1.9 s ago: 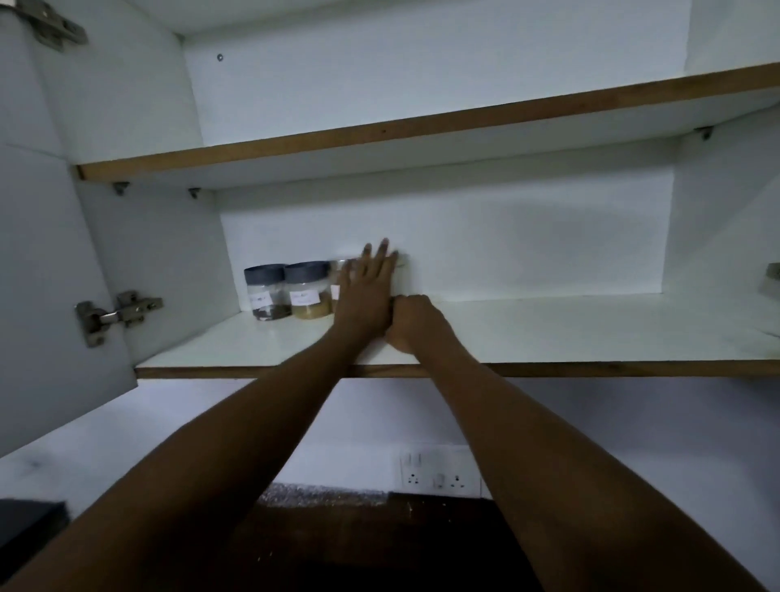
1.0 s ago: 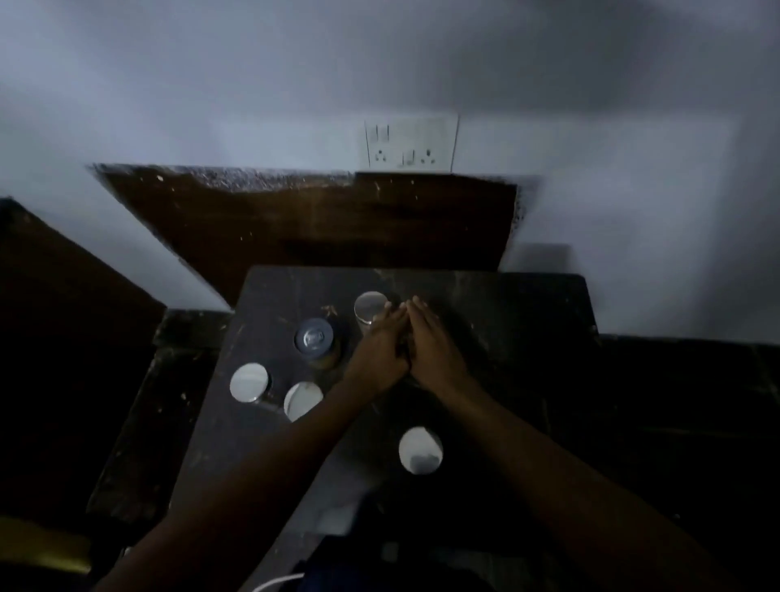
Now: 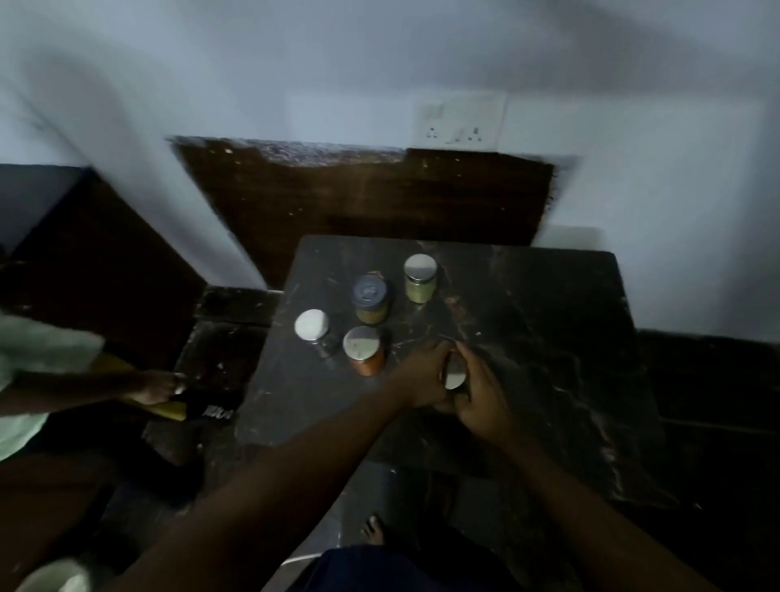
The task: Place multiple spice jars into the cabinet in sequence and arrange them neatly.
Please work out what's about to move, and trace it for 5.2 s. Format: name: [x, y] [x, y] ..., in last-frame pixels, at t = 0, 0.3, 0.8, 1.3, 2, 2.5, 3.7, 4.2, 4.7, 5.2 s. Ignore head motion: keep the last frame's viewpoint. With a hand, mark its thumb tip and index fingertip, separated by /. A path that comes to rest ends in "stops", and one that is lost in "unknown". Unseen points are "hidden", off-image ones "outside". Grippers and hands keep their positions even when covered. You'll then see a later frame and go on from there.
silver-lidded jar of brown spice: [453, 376] [430, 314] outside outside outside outside stops
silver-lidded jar of green spice: [420, 278] [420, 278] [420, 278] [420, 278] [420, 278] [420, 278] [420, 278] [420, 278] [426, 275] [441, 241]
left hand: [459, 397]/[457, 347] [439, 325]/[429, 279] outside outside outside outside outside [441, 195]/[443, 159] [427, 283]/[434, 247] [449, 249]/[443, 232]
right hand: [457, 392]/[471, 353] [408, 349]/[440, 274] outside outside outside outside outside [444, 190]/[458, 163] [425, 278]/[436, 247] [421, 260]/[451, 215]

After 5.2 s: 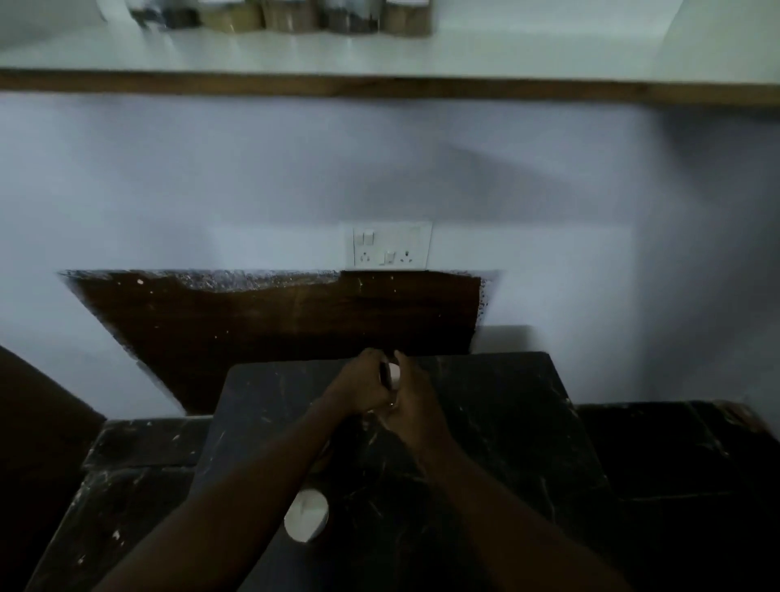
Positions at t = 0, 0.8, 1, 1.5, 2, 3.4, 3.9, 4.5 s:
silver-lidded jar of green spice: [390, 381] outside outside outside outside hidden hidden outside
grey-lidded jar of tan powder: [316, 429] [316, 429] [316, 429] [316, 429] [316, 429] [316, 429] [313, 439] [367, 212]
left hand: [401, 392]/[391, 370] [503, 75]/outside [528, 57]/outside [481, 52]/[476, 12] [464, 45]/[450, 18] [333, 436]/[319, 393] [326, 441]/[304, 415] [330, 204]/[340, 153]
right hand: [371, 407]/[397, 352] outside outside outside outside [328, 430]/[324, 389] [307, 473]/[318, 409] [367, 229]/[390, 148]

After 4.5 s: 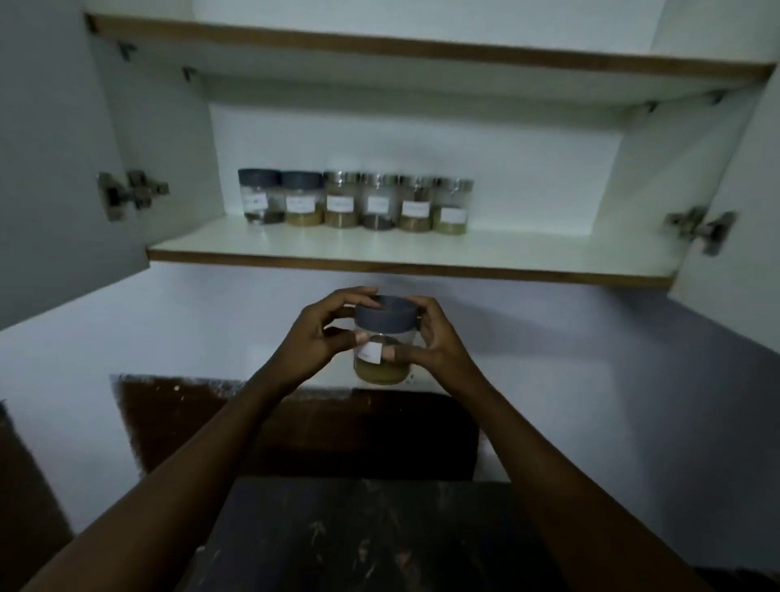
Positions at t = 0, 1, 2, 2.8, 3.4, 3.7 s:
grey-lidded jar of tan powder: [384, 341] [491, 219] [494, 208] stops
silver-lidded jar of black pepper: [249, 583] [249, 583] [249, 583] [249, 583] [259, 545] [285, 451]
left hand: [362, 335]/[371, 306] [493, 193]/[499, 186] [499, 227]/[508, 192] [280, 540]/[264, 502] [279, 565]/[257, 528] [261, 453]/[273, 440]
right hand: [384, 352]/[401, 303] [487, 232]/[520, 224] [500, 222]/[520, 220] [261, 542]/[272, 494] outside/[270, 519] [270, 468]/[298, 421]

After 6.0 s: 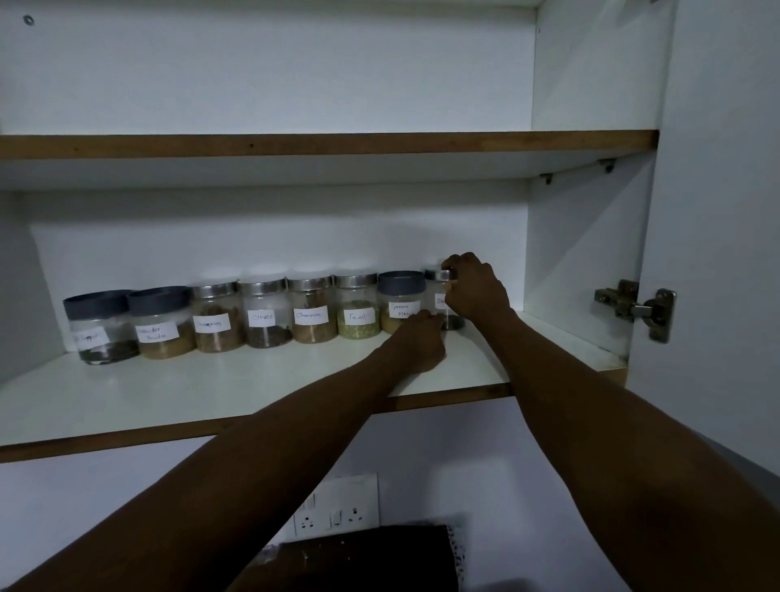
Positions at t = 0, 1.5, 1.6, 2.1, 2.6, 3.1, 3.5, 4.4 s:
silver-lidded jar of orange powder: hidden outside outside outside outside [392, 387] [464, 342] [497, 301]
left hand: [437, 338]/[441, 319] outside outside outside outside [448, 435]/[366, 351] [476, 390]/[427, 331] [507, 346]/[487, 325]
right hand: [454, 297]/[448, 274] outside outside outside outside [377, 354]/[389, 294] [440, 337]/[449, 296] [492, 287]/[486, 268]

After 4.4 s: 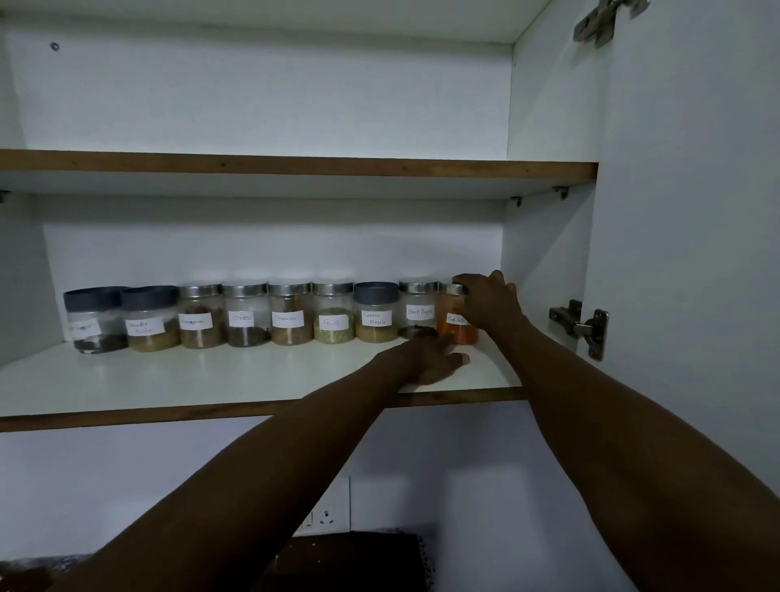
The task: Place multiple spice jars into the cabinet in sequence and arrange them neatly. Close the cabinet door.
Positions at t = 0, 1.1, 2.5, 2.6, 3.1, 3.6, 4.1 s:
silver-lidded jar of orange powder: [457, 314] [442, 308] hidden hidden [416, 320] stops
left hand: [466, 357]/[454, 337] [448, 354]/[441, 359] unknown
right hand: [459, 301]/[456, 283] [449, 289]/[465, 248] unknown

